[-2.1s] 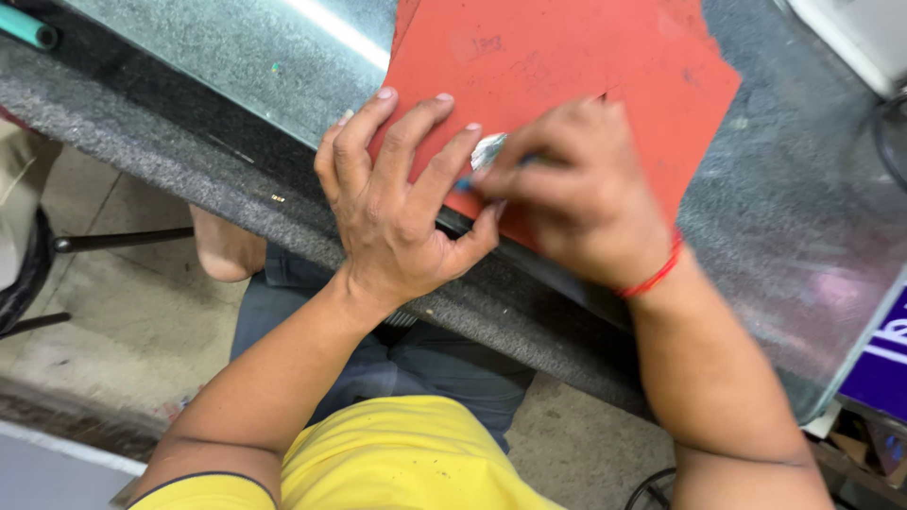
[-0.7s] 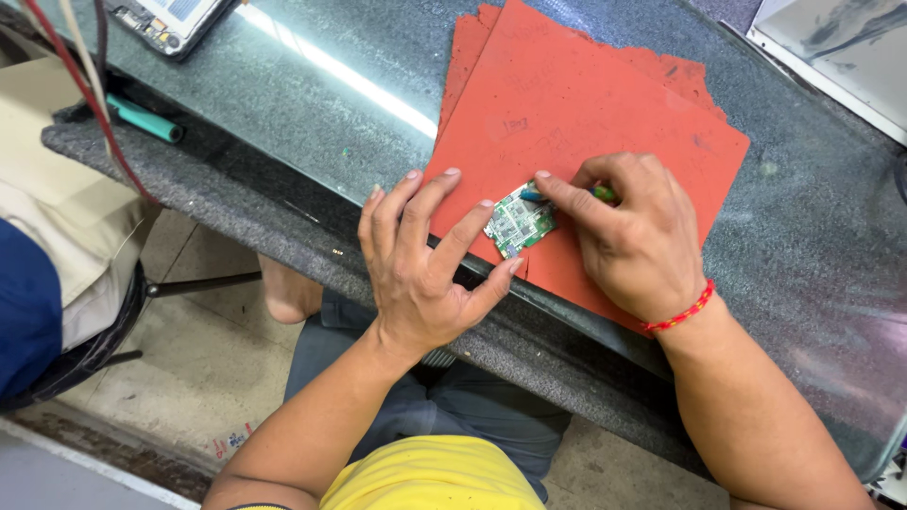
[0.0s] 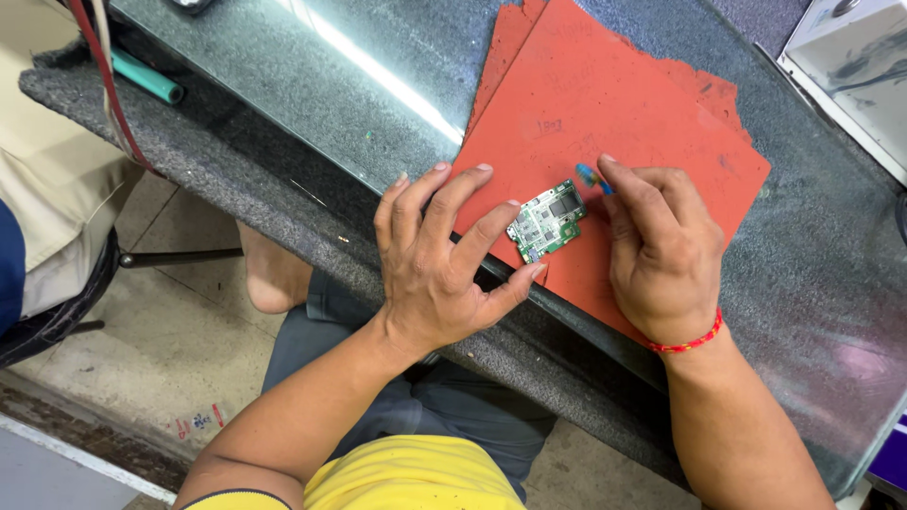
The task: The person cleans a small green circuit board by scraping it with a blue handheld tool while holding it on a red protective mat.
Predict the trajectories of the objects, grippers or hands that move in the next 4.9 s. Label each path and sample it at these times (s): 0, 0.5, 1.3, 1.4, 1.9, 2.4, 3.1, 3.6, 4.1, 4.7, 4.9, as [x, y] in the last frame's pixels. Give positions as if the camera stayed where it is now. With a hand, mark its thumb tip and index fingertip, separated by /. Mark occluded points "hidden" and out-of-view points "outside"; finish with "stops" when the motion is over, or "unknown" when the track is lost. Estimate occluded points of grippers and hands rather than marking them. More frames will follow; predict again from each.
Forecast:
blue and yellow toothbrush-like tool: [595, 178] [561, 195] [515, 238] [539, 202] [539, 234] [534, 249] [579, 206] [579, 224] [541, 250] [517, 228] [535, 227]
left hand: [535, 267]/[511, 208] [534, 267]/[510, 208] [519, 265]/[512, 199] [523, 265]/[514, 201] [520, 265]/[510, 199] [519, 264]/[513, 200] [519, 264]/[509, 200] [516, 262]/[504, 202] [524, 265]/[514, 201] stops
right hand: [614, 202]/[606, 169] [600, 220]/[569, 193] [568, 249]/[532, 244] [587, 209]/[548, 198] [584, 239]/[552, 235] [594, 259]/[556, 258] [617, 212]/[594, 205] [617, 220]/[589, 213] [594, 259]/[569, 257] [561, 259]/[536, 234] [579, 246]/[550, 229]

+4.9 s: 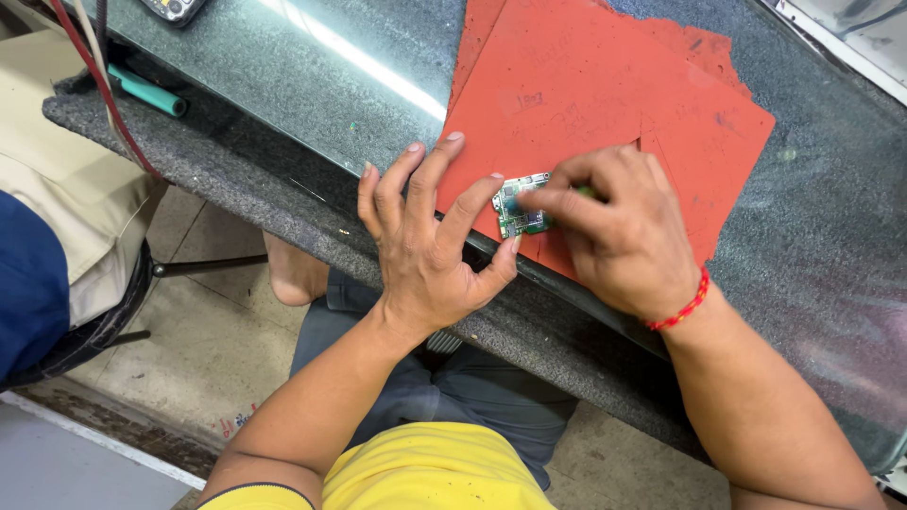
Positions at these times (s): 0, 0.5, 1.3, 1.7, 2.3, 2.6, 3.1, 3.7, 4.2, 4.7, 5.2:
blue and yellow toothbrush-like tool: [514, 203] [509, 196] [490, 205] [556, 179] [556, 163] [510, 188] [553, 180] [539, 225] [524, 192] [517, 164] [505, 174]
left hand: [514, 239]/[497, 176] [512, 238]/[496, 175] [510, 236]/[491, 174] [510, 236]/[491, 179] [508, 237]/[491, 178] [509, 235]/[491, 174] [517, 233]/[487, 174] [517, 232]/[490, 175] [508, 232]/[480, 177] stops
right hand: [562, 218]/[527, 203] [554, 210]/[519, 199] [525, 242]/[512, 216] [591, 197]/[560, 194] [592, 165]/[567, 155] [558, 198]/[522, 190] [599, 189]/[577, 190] [581, 234]/[564, 232] [575, 200]/[551, 206] [555, 172]/[527, 160] [558, 185]/[520, 177]

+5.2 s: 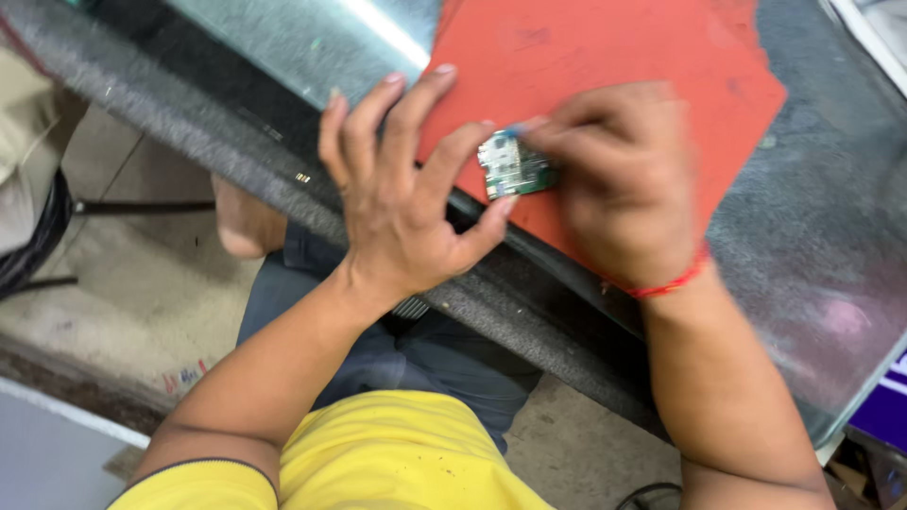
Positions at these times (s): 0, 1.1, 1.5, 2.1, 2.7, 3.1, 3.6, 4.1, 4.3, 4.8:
blue and yellow toothbrush-like tool: [513, 133] [500, 142] [502, 144] [507, 129] [501, 159] [527, 157] [521, 170] [518, 162] [535, 139] [567, 157]
left hand: [507, 197]/[482, 127] [499, 203]/[473, 129] [504, 194]/[476, 121] [502, 207]/[477, 131] [315, 206]/[283, 175] [345, 291]/[272, 272] [358, 272]/[296, 232] [427, 350]/[400, 337] [525, 249]/[511, 171] [505, 216]/[491, 140]
right hand: [569, 151]/[532, 138] [562, 152]/[517, 142] [550, 143]/[512, 136] [548, 131]/[518, 123] [551, 153]/[518, 157] [575, 159]/[549, 161] [572, 174]/[543, 174] [575, 169]/[542, 166] [592, 153]/[552, 142] [619, 159]/[582, 144]

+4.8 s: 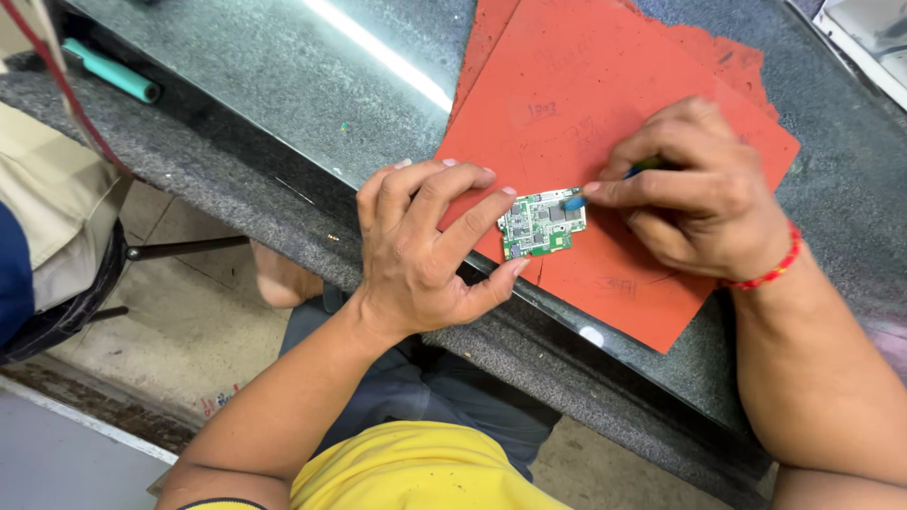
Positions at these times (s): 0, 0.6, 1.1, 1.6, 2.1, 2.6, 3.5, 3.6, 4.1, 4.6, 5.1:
small green circuit board: [541, 222] [531, 226] [546, 224] [539, 223] [538, 221] [536, 220] [534, 224] [521, 218] [536, 223] stops
blue and yellow toothbrush-like tool: [575, 203] [519, 220] [566, 191] [528, 212] [563, 249] [554, 258] [523, 190] [500, 234] [555, 209] [558, 192] [514, 222]
right hand: [624, 201]/[588, 191] [587, 230]/[541, 222] [606, 190]/[572, 182] [595, 228]/[562, 210] [603, 252]/[584, 248] [603, 263]/[585, 255] [561, 203]/[527, 198] [547, 249]/[525, 236] [600, 211]/[571, 203] [593, 194]/[569, 186] [570, 230]/[539, 227]

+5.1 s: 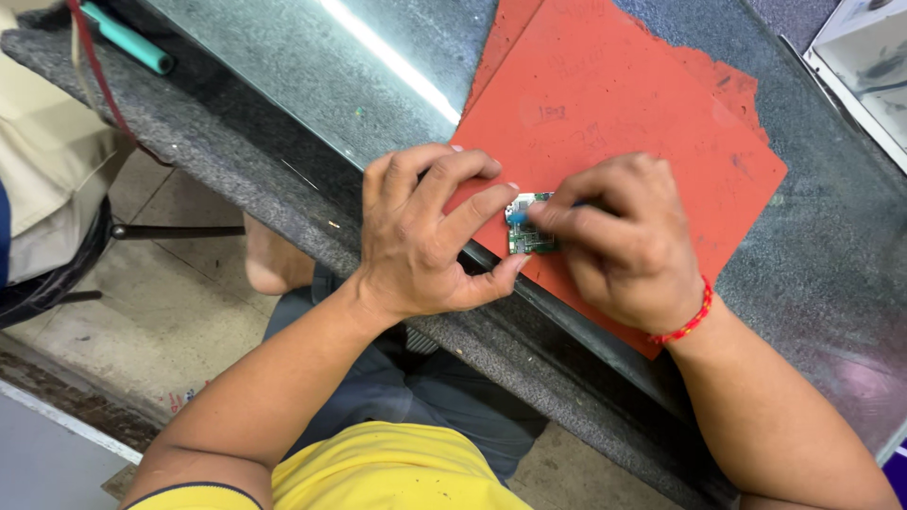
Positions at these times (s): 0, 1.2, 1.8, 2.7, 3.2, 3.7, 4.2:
small green circuit board: [536, 222] [528, 219] [548, 220] [522, 212] [535, 202] [529, 210] [537, 210]
blue and yellow toothbrush-like tool: [519, 217] [516, 216] [548, 184] [561, 173] [587, 172] [527, 195] [549, 177]
left hand: [520, 254]/[508, 191] [531, 249]/[494, 199] [530, 252]/[508, 191] [537, 247]/[480, 208] [525, 242]/[494, 182] [521, 247]/[507, 185] [524, 244]/[502, 177]
right hand: [572, 229]/[543, 222] [557, 232]/[537, 222] [579, 188]/[557, 173] [594, 206]/[568, 197] [611, 180]/[596, 158] [584, 210]/[543, 197] [580, 179]/[555, 163]

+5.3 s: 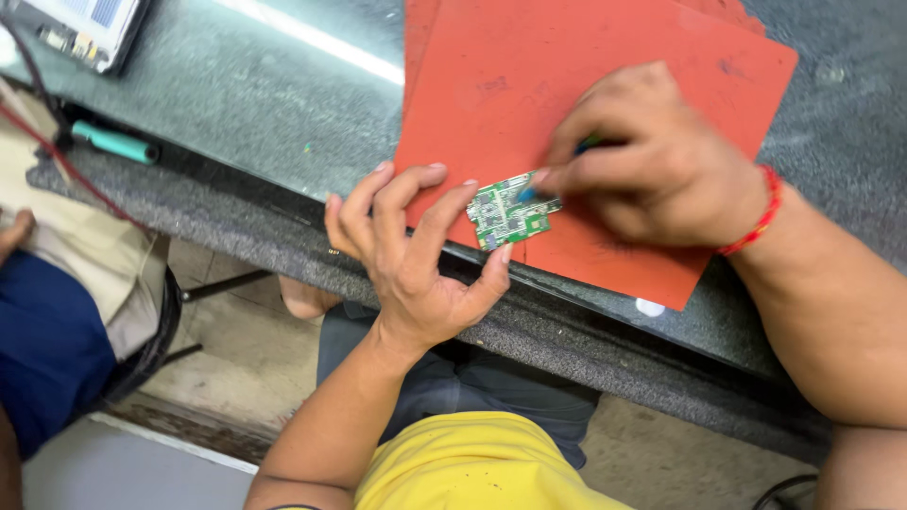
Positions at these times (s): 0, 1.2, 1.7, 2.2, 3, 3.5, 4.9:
small green circuit board: [512, 211] [513, 202] [518, 207] [494, 203] [495, 181] [485, 190] [492, 193]
blue and yellow toothbrush-like tool: [529, 194] [554, 204] [547, 192] [496, 184] [492, 205] [488, 201] [490, 241]
left hand: [509, 249]/[469, 192] [505, 239]/[470, 184] [509, 246]/[469, 187] [505, 241]/[443, 196] [511, 236]/[447, 182] [496, 234]/[434, 189] [503, 238]/[442, 189]
right hand: [580, 188]/[547, 192] [602, 199]/[571, 200] [587, 183]/[565, 186] [553, 187]/[508, 177] [550, 199]/[501, 207] [550, 190]/[513, 192] [540, 228]/[501, 234]

